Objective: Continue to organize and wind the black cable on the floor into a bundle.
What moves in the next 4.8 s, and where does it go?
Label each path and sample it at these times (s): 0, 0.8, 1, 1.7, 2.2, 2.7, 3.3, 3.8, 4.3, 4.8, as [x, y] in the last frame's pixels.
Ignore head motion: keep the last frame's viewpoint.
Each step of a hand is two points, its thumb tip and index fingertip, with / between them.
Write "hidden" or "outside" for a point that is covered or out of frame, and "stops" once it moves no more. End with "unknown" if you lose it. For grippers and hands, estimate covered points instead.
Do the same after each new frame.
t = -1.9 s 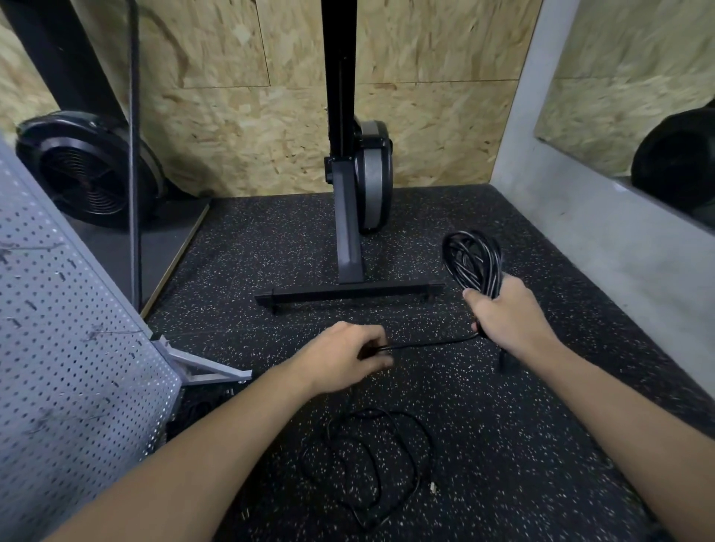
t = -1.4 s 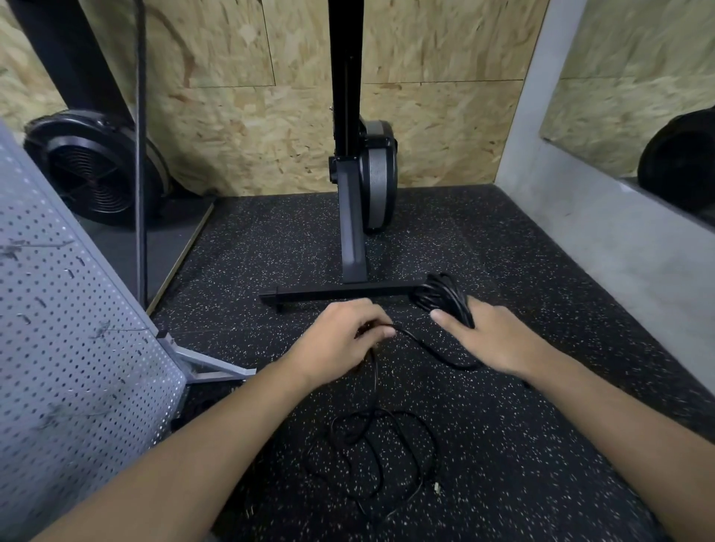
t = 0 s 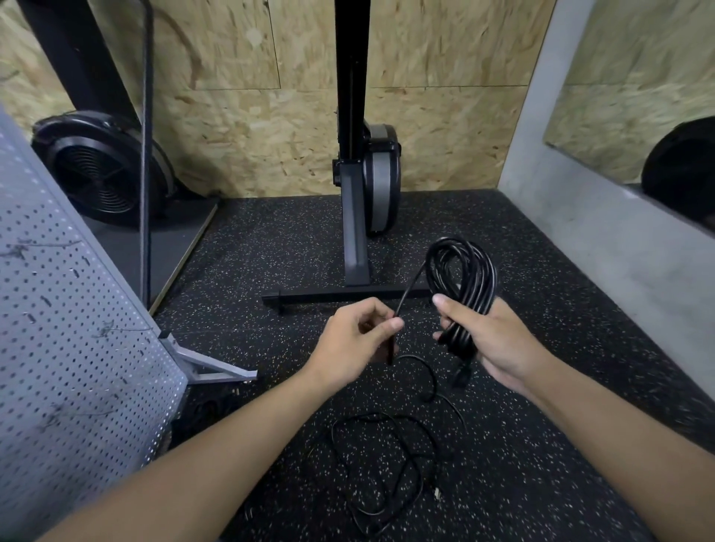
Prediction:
black power cable: [465, 293] [473, 290] [475, 288] [436, 336] [421, 353] [441, 324] [435, 317] [431, 317] [481, 282] [476, 307]
left hand: [400, 320]/[395, 329] [409, 375]/[401, 373] [391, 363]/[388, 356] [423, 340]/[406, 319] [419, 344]/[400, 317] [378, 330]/[378, 329] [400, 326]/[392, 321] [399, 313]/[388, 316] [401, 384]/[400, 383] [391, 345]/[382, 353]
right hand: [433, 299]/[433, 305] [435, 300]/[436, 299] [438, 300]/[441, 302] [433, 299]/[453, 298] [404, 377]/[423, 383] [416, 338]/[431, 346] [406, 321]/[402, 321] [400, 337]/[392, 328] [443, 289]/[436, 285] [457, 318]/[463, 319]

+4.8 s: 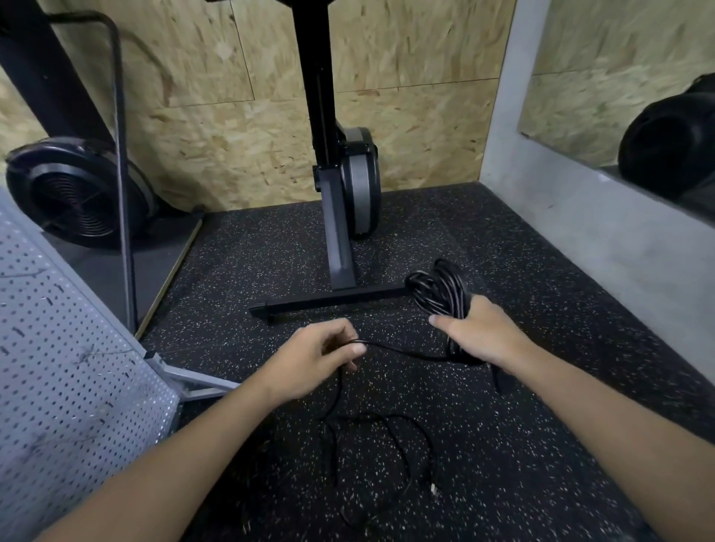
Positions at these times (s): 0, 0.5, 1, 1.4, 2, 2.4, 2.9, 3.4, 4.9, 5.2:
black power cable: [445, 302] [402, 359] [378, 359] [399, 327] [399, 323] [422, 291] [455, 278] [421, 328] [403, 284] [414, 295]
left hand: [363, 347]/[355, 354] [376, 321]/[367, 312] [365, 323]/[354, 319] [346, 338]/[347, 346] [364, 324]/[355, 328] [370, 385]/[380, 382] [373, 374]/[374, 372] [402, 365]/[382, 348] [359, 315]/[366, 340] [397, 343]/[396, 354]
right hand: [428, 314]/[435, 314] [376, 314]/[373, 320] [361, 390]/[369, 371] [371, 347]/[385, 332] [371, 342]/[361, 340] [386, 307]/[384, 310] [422, 295]/[427, 300] [393, 332]/[429, 318] [396, 320]/[406, 281] [418, 320]/[431, 288]

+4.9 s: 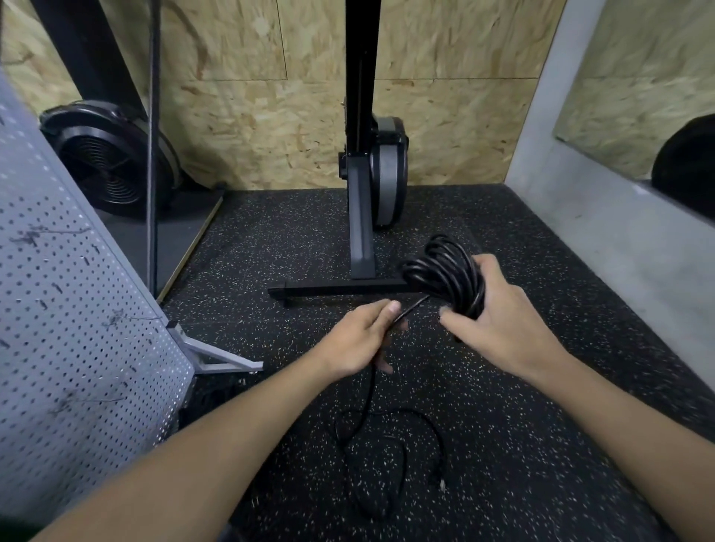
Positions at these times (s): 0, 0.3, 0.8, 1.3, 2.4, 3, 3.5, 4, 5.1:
black power cable: [449, 277] [456, 290] [429, 363] [399, 390] [476, 294] [439, 363] [416, 340] [442, 299] [421, 363]
left hand: [400, 305]/[402, 331] [436, 337]/[431, 347] [419, 358]/[405, 356] [425, 362]/[396, 350] [447, 347]/[437, 374] [426, 340]/[424, 331] [387, 326]/[394, 330] [405, 343]/[404, 369] [417, 333]/[395, 335]
right hand: [440, 313]/[455, 274] [457, 316]/[473, 284] [421, 376]/[419, 336] [420, 415]/[414, 392] [486, 320]/[495, 311] [462, 376]/[449, 350] [425, 366]/[413, 338] [442, 340]/[449, 307] [451, 379]/[419, 346]

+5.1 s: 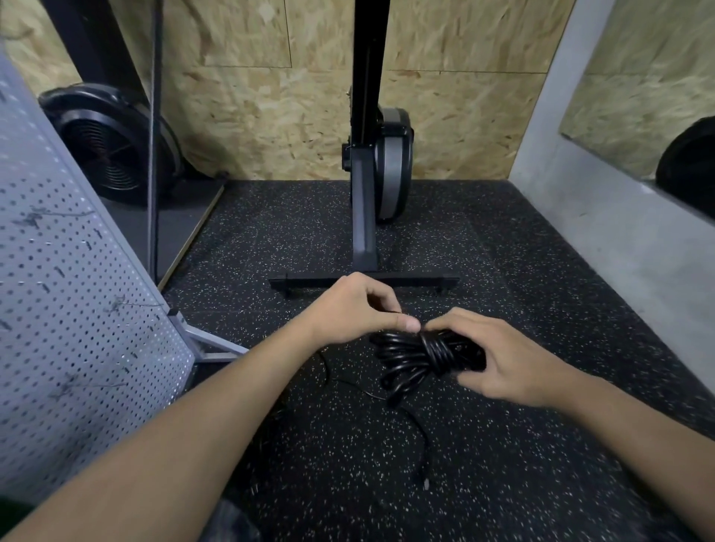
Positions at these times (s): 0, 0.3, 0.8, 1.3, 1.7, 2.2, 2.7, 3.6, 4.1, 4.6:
black power cable: [427, 355] [432, 321] [439, 303] [445, 313] [427, 359] [447, 281] [468, 287] [411, 359] [424, 303] [458, 302]
left hand: [423, 325]/[401, 327] [389, 307]/[391, 329] [424, 336]/[418, 348] [418, 333]/[414, 333] [423, 332]/[404, 314] [388, 320]/[396, 336] [430, 328]/[440, 353] [422, 309]/[393, 324] [405, 331]/[413, 350] [427, 347]/[416, 365]
right hand: [455, 372]/[424, 338] [445, 356]/[430, 312] [449, 330]/[461, 281] [459, 333]/[460, 286] [446, 376]/[424, 333] [447, 319]/[446, 279] [475, 310]/[490, 270] [427, 383]/[414, 348] [430, 332]/[445, 293] [471, 322]/[482, 277]

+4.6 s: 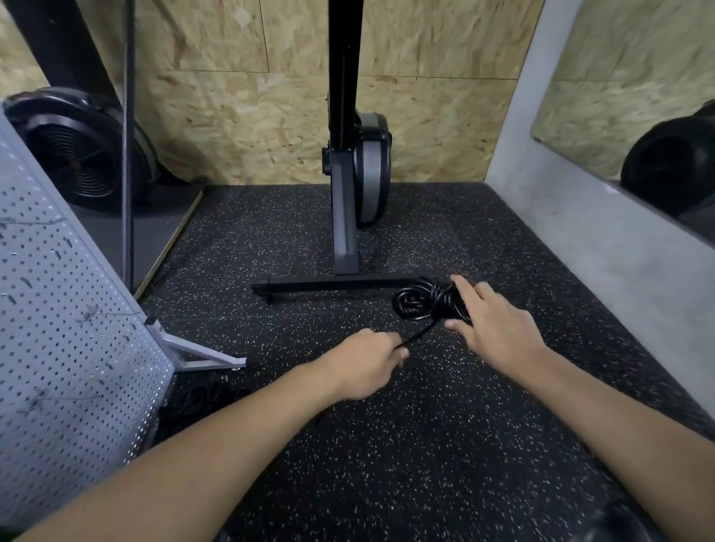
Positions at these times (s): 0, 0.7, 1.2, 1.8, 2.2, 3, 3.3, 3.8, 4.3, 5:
black power cable: [433, 301] [407, 365] [408, 317] [429, 297] [420, 336] [421, 293] [426, 303] [421, 300] [413, 305] [420, 307]
left hand: [405, 345]/[394, 363] [401, 318]/[395, 313] [360, 315]/[359, 338] [411, 333]/[402, 341] [390, 316]/[384, 314] [380, 333]/[386, 325] [416, 335]/[409, 324] [396, 311]/[390, 295] [394, 315]/[393, 276] [397, 296]/[407, 274]
right hand: [446, 320]/[456, 276] [425, 383]/[402, 342] [414, 346]/[408, 292] [438, 317]/[452, 271] [438, 356]/[421, 305] [423, 318]/[426, 279] [428, 325]/[438, 280] [419, 321]/[432, 274] [402, 331]/[423, 277] [405, 329]/[421, 285]

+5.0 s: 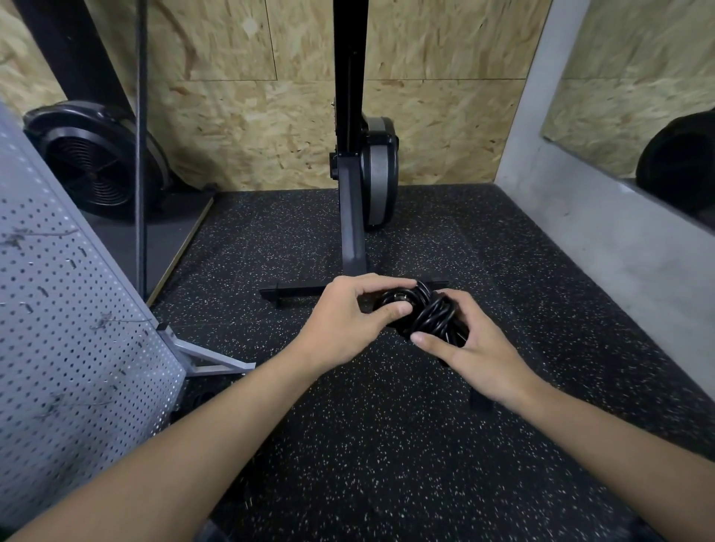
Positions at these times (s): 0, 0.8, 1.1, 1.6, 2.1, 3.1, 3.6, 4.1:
black power cable: [427, 313] [419, 323] [420, 324] [416, 324] [428, 321] [423, 320] [429, 321] [431, 334]
left hand: [404, 303]/[413, 280] [394, 296]/[407, 290] [397, 289]/[410, 280] [390, 298]/[402, 287] [412, 303]/[418, 278] [393, 301]/[411, 277] [393, 312]/[417, 280] [374, 333]/[420, 299]
right hand: [411, 336]/[428, 291] [403, 339]/[418, 307] [401, 335]/[417, 311] [399, 339]/[415, 310] [395, 347]/[426, 311] [400, 350]/[424, 309] [406, 342]/[427, 313] [420, 360]/[432, 327]

